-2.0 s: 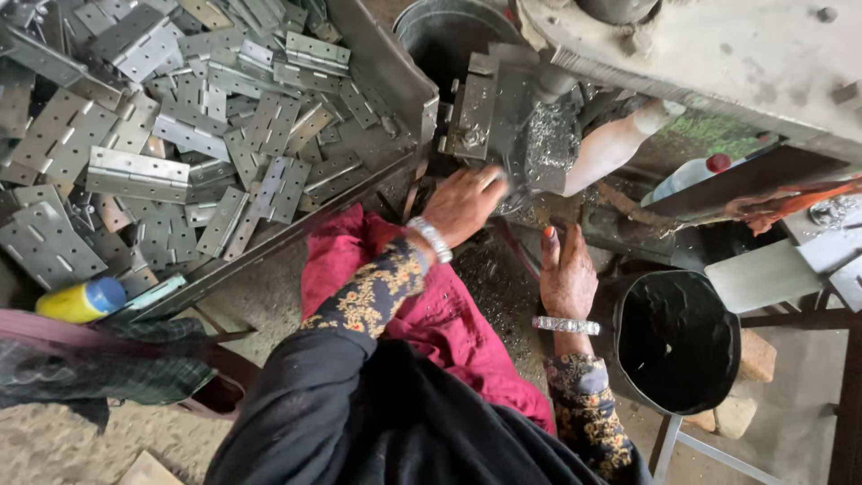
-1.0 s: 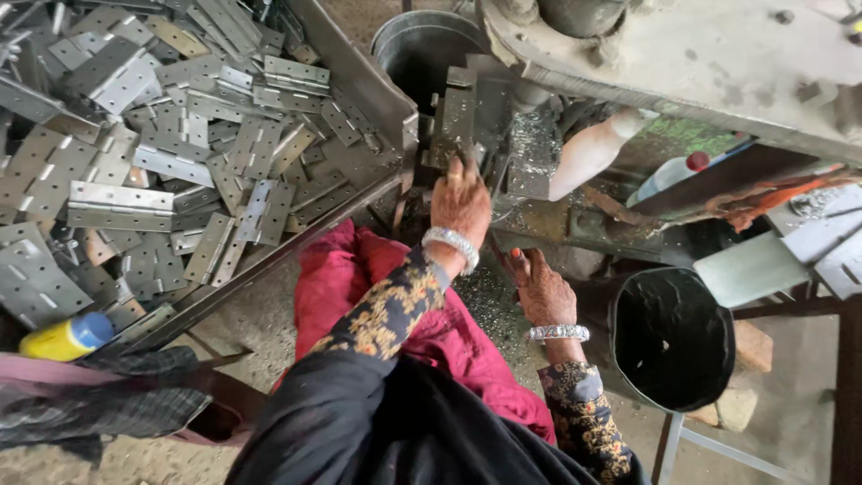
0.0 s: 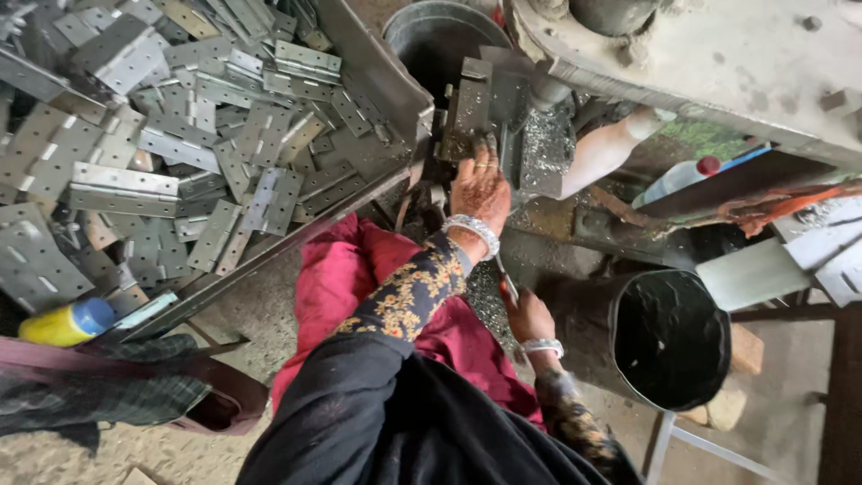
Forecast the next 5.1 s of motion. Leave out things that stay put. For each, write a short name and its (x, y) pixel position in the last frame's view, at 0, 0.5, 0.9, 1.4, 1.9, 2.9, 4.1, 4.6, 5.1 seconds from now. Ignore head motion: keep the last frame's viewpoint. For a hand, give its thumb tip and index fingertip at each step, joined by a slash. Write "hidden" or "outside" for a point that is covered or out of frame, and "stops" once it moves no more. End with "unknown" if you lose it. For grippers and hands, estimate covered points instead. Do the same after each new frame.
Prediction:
bent metal lever handle: (508, 283) (505, 263) (506, 267) (509, 269) (512, 255) (518, 255) (510, 281) (501, 271) (501, 267)
steel butt hinge: (498, 145) (502, 127) (502, 117) (501, 108) hidden hidden hidden hidden hidden
steel butt hinge: (275, 201) (275, 201) (275, 201) (275, 201) (272, 188) (486, 156) (513, 126) (507, 134) (500, 130)
left hand: (494, 180)/(488, 159) (496, 166)/(493, 146) (494, 159)/(492, 147) (504, 152)/(500, 141) (284, 207)/(252, 185) (458, 173)/(465, 153) (507, 177)/(493, 151) (491, 169)/(487, 144) (484, 170)/(480, 152)
right hand: (513, 274)/(524, 278) (512, 273)/(521, 280) (515, 276)/(529, 281) (519, 292)/(526, 294) (548, 233)/(565, 228) (514, 275)/(538, 264) (507, 294)/(527, 291) (500, 296)/(522, 299) (501, 285)/(514, 289)

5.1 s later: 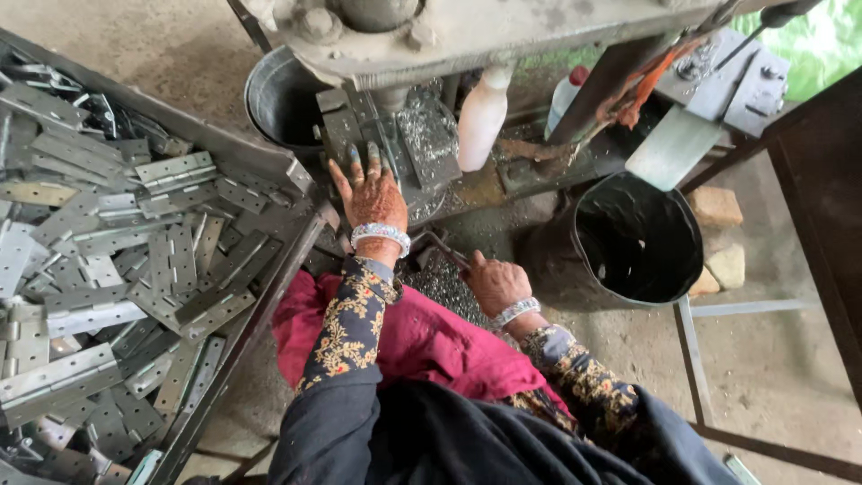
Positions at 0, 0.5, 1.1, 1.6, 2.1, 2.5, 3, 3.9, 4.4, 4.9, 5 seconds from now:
bent metal lever handle: (455, 255) (432, 254) (430, 228) (435, 236) (444, 243) (435, 229) (437, 231) (463, 259) (468, 268) (449, 248) (452, 251)
steel butt hinge: (380, 145) (368, 160) (348, 131) (344, 123) (351, 126) (359, 128) (371, 132) (378, 132) (379, 125) (424, 189) (404, 153)
left hand: (391, 183)/(381, 168) (375, 187)/(367, 170) (358, 173)/(350, 140) (359, 167)/(347, 136) (359, 168)/(350, 142) (362, 177)/(358, 147) (374, 171)/(366, 151) (389, 164)/(376, 148) (391, 152)/(384, 138) (408, 195)/(403, 180) (413, 170)/(405, 159)
right hand: (462, 270)/(476, 267) (447, 267)/(457, 262) (449, 247)/(455, 246) (452, 254)/(457, 255) (460, 260)/(465, 260) (454, 249)/(460, 235) (454, 252)/(458, 246) (464, 271)/(483, 267) (470, 282)/(488, 278) (466, 246)/(475, 228) (462, 246)/(472, 229)

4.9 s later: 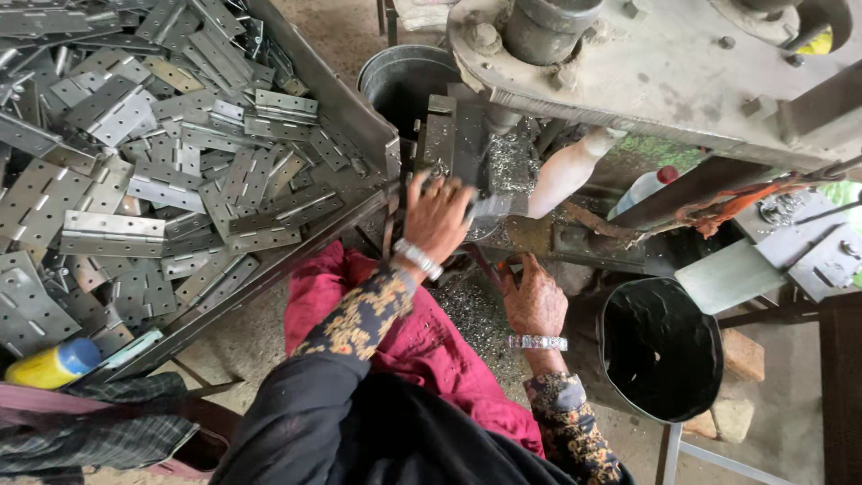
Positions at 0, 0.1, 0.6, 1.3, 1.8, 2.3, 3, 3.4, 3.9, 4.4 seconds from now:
bent metal lever handle: (486, 267) (488, 271) (489, 262) (492, 262) (493, 287) (493, 289) (485, 263) (489, 266) (493, 265) (500, 287)
steel butt hinge: (485, 206) (482, 167) (468, 178) (473, 151) (476, 141) (478, 130) hidden hidden hidden hidden
steel butt hinge: (304, 205) (304, 205) (304, 205) (304, 205) (304, 205) (304, 205) (308, 199) (385, 209) (470, 152) (475, 140)
left hand: (469, 205)/(471, 190) (484, 185)/(481, 173) (471, 203)/(465, 186) (475, 183)/(469, 168) (469, 172)/(469, 153) (478, 162)/(474, 151) (316, 203)/(313, 193) (380, 198)/(379, 190) (473, 216)/(465, 212) (473, 201)/(468, 187)
right hand: (503, 272)/(517, 259) (499, 270)/(514, 259) (491, 281)/(513, 279) (503, 284)/(523, 291) (494, 299)/(513, 302) (495, 303)/(511, 304) (508, 253)/(520, 250) (508, 260)/(522, 259) (490, 279)/(509, 262) (500, 295)/(518, 302)

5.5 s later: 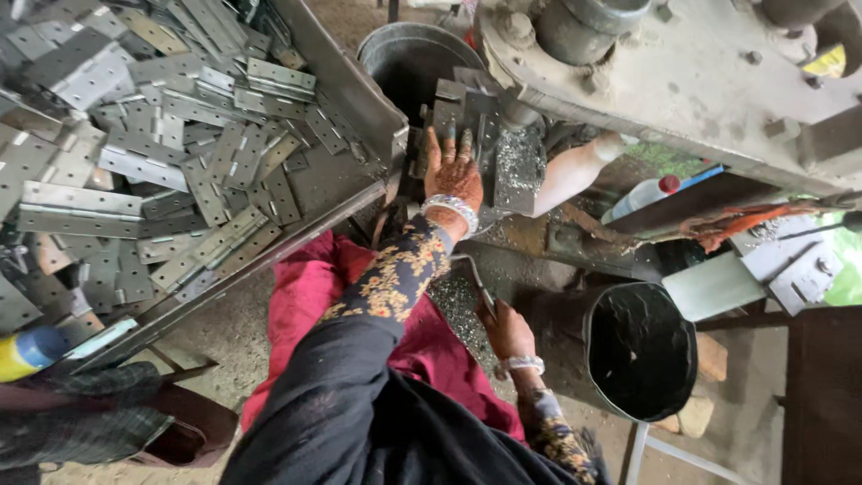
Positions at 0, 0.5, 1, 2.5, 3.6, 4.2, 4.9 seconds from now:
bent metal lever handle: (482, 290) (482, 293) (494, 274) (487, 273) (491, 288) (497, 276) (488, 264)
steel butt hinge: (477, 128) (475, 128) (495, 181) (480, 158) (470, 129) hidden hidden
steel butt hinge: (280, 78) (280, 78) (280, 78) (280, 78) (280, 78) (302, 122) (406, 198)
left hand: (473, 171)/(470, 157) (469, 158)/(467, 142) (495, 194)/(497, 186) (478, 187)/(470, 172) (476, 169)/(469, 146) (308, 126)/(306, 121) (390, 192)/(396, 186)
right hand: (484, 304)/(495, 304) (474, 309)/(490, 312) (509, 262)/(526, 251) (499, 297)/(508, 300) (487, 312)/(505, 310) (526, 264)/(553, 240) (505, 267)/(524, 252)

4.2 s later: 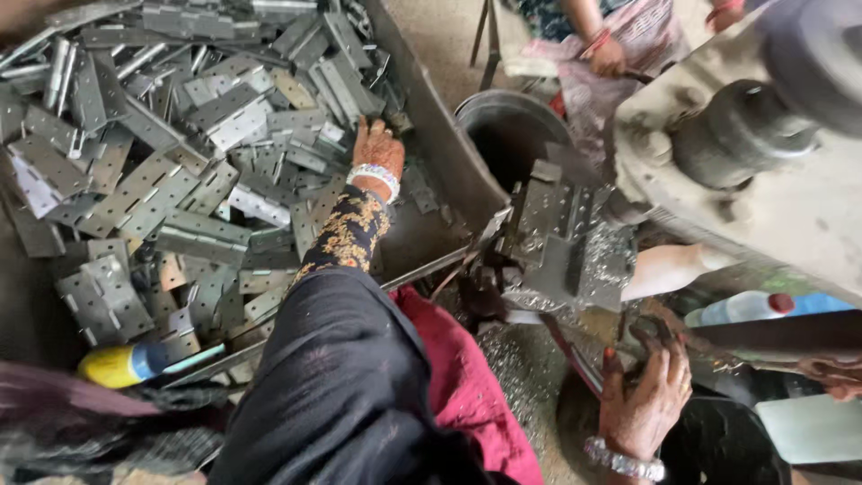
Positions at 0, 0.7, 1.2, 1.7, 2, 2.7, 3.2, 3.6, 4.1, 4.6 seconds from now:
bent metal lever handle: (571, 353) (559, 332) (553, 327) (541, 343) (538, 336) (536, 344) (565, 348) (557, 341) (544, 340) (541, 354)
steel butt hinge: (388, 143) (495, 258) (570, 215) (568, 213) (570, 198) (575, 197) (556, 274) (581, 230) (570, 230) (573, 224)
left hand: (392, 147)/(391, 141) (474, 242)/(481, 235) (554, 261)/(543, 241) (554, 246)/(549, 225) (552, 247)/(551, 228) (560, 230)/(557, 215) (537, 283)/(542, 267) (567, 256)/(558, 258) (558, 253)/(551, 237) (558, 248)/(558, 227)
right hand: (607, 348)/(644, 329) (578, 341)/(602, 328) (560, 338)/(578, 325) (558, 356)/(561, 364) (542, 357)/(547, 373) (552, 364)/(564, 375) (599, 341)/(627, 330) (572, 335)/(593, 334) (552, 355)/(566, 361) (553, 359)/(558, 362)

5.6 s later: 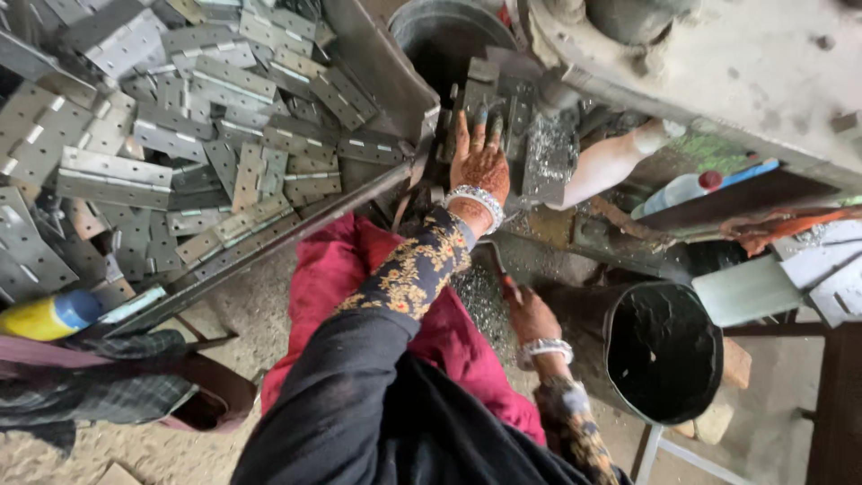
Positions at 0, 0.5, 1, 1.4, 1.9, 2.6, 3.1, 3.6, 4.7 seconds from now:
bent metal lever handle: (502, 272) (505, 272) (519, 246) (521, 252) (519, 249) (520, 249) (511, 248) (513, 252) (498, 259)
steel butt hinge: (370, 148) (370, 148) (382, 140) (385, 150) (512, 126) (511, 134) (511, 134) (517, 108) (513, 105)
left hand: (501, 156)/(498, 139) (483, 164)/(486, 143) (376, 148)/(378, 142) (362, 131)/(363, 134) (498, 177)/(492, 168) (493, 136)/(491, 124) (466, 182)/(453, 156) (511, 174)/(494, 171) (502, 159)/(497, 145)
right hand: (514, 285)/(519, 285) (514, 286)/(535, 282) (542, 231)/(573, 213) (544, 232)/(562, 228) (541, 229)/(556, 229) (545, 231)/(561, 232) (529, 235)/(548, 231) (523, 263)/(538, 264) (514, 274)/(524, 284)

